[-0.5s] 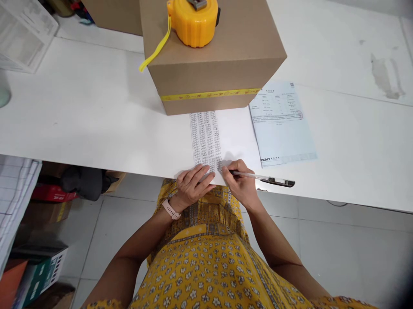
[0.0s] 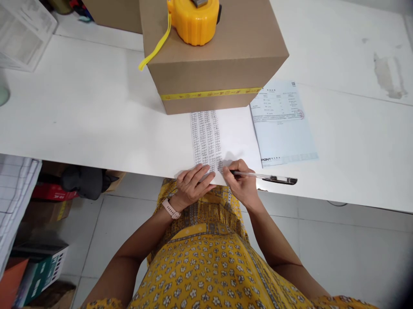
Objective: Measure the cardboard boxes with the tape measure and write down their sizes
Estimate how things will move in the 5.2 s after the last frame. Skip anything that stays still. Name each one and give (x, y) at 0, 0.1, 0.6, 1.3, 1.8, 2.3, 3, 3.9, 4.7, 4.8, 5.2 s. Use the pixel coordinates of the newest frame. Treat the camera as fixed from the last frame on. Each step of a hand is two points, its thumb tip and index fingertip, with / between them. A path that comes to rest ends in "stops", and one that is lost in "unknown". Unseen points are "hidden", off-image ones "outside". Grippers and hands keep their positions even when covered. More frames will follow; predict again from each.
black and clear pen: (263, 177) (270, 174) (274, 183) (269, 181) (269, 180) (272, 176) (268, 174) (268, 174) (270, 175) (270, 175) (278, 176)
right hand: (225, 167)/(230, 176) (228, 165)/(232, 172) (227, 168)/(233, 176) (225, 168)/(231, 176) (226, 167)/(233, 176) (226, 165)/(234, 172) (226, 165)/(233, 173) (227, 165)/(234, 174) (228, 165)/(235, 173) (228, 165)/(235, 173) (232, 162)/(237, 170)

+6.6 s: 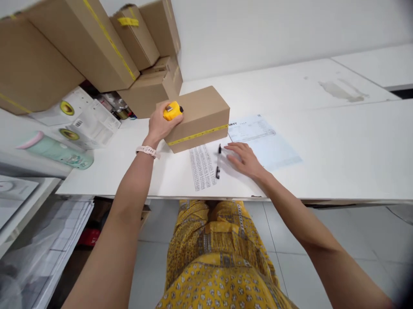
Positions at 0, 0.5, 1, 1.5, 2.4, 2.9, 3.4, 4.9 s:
yellow tape measure: (172, 111) (176, 116) (195, 105) (162, 108) (152, 115) (156, 129) (209, 149) (149, 120)
small cardboard box with yellow tape: (196, 119) (196, 119) (196, 119) (196, 119) (196, 119) (196, 119) (196, 119) (199, 108)
left hand: (182, 118)/(174, 106) (188, 123)/(177, 107) (194, 98)/(201, 101) (162, 97)/(169, 104) (151, 106)/(156, 111) (161, 131)/(170, 127) (206, 133)/(218, 143) (153, 114)/(152, 110)
right hand: (229, 156)/(226, 147) (235, 164)/(240, 146) (230, 89)/(220, 101) (230, 89)/(235, 89) (228, 104)/(232, 108) (235, 77)/(237, 84) (200, 88)/(203, 93) (218, 70)/(221, 82)

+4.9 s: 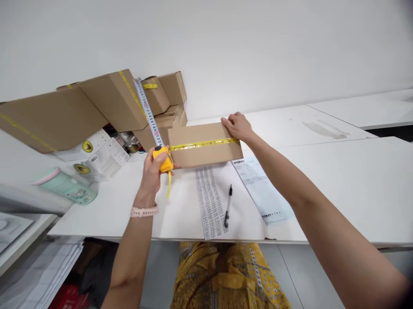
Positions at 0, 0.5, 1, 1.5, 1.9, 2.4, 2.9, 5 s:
yellow tape measure: (163, 160) (212, 195) (211, 197) (212, 199) (205, 208) (204, 226) (237, 290) (187, 154)
black and clear pen: (228, 206) (228, 206) (228, 206) (228, 206) (228, 206) (228, 206) (228, 206) (265, 206)
small cardboard box with yellow tape: (205, 145) (199, 145) (199, 145) (200, 145) (199, 147) (200, 159) stops
left hand: (169, 156)/(167, 151) (218, 189)/(214, 185) (217, 193)/(213, 187) (218, 195)/(214, 189) (214, 211)/(208, 196) (214, 235)/(205, 214) outside/(242, 258) unknown
right hand: (221, 119)/(223, 126) (215, 120)/(207, 117) (209, 123)/(199, 122) (209, 123)/(200, 122) (204, 127)/(205, 123) (215, 167)/(215, 160) (292, 191)/(278, 187) (264, 202)/(264, 198)

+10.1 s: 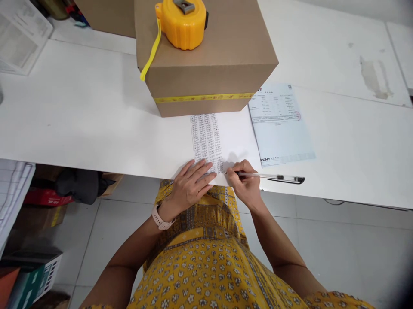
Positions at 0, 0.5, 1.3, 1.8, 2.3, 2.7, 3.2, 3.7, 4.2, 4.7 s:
black and clear pen: (268, 177) (266, 176) (267, 174) (266, 174) (267, 175) (267, 175) (268, 175) (293, 169) (282, 148) (313, 140)
left hand: (211, 183)/(216, 174) (212, 183)/(216, 174) (212, 183)/(216, 174) (212, 183)/(216, 174) (212, 183)/(216, 174) (212, 183)/(216, 175) (212, 182)/(216, 175) (211, 183)/(215, 175) (199, 191)/(207, 185) (186, 31)/outside
right hand: (228, 168)/(234, 176) (226, 168)/(233, 176) (227, 167)/(235, 175) (227, 169)/(235, 176) (227, 168)/(235, 176) (228, 168)/(236, 175) (229, 168)/(237, 175) (259, 142)/(256, 141) (264, 129)/(254, 120) (267, 120)/(260, 110)

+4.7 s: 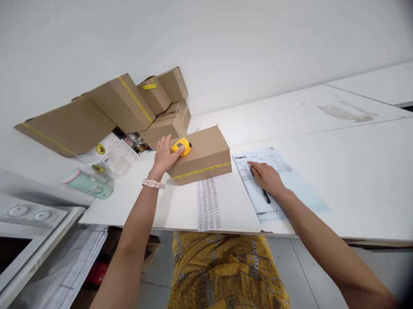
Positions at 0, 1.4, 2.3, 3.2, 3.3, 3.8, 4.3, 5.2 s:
yellow tape measure: (183, 147) (191, 129) (193, 131) (172, 132) (168, 134) (169, 138) (170, 138) (199, 154)
left hand: (184, 148)/(175, 138) (193, 128)/(189, 133) (199, 135)/(192, 129) (168, 127)/(174, 129) (165, 128)/(169, 130) (166, 132)/(170, 134) (167, 132)/(171, 135) (196, 146)/(208, 151)
right hand: (254, 169)/(248, 163) (253, 171)/(250, 164) (261, 158)/(262, 155) (251, 111)/(256, 113) (246, 116)/(251, 117) (229, 125)/(233, 126) (229, 125)/(235, 131) (211, 114)/(212, 119)

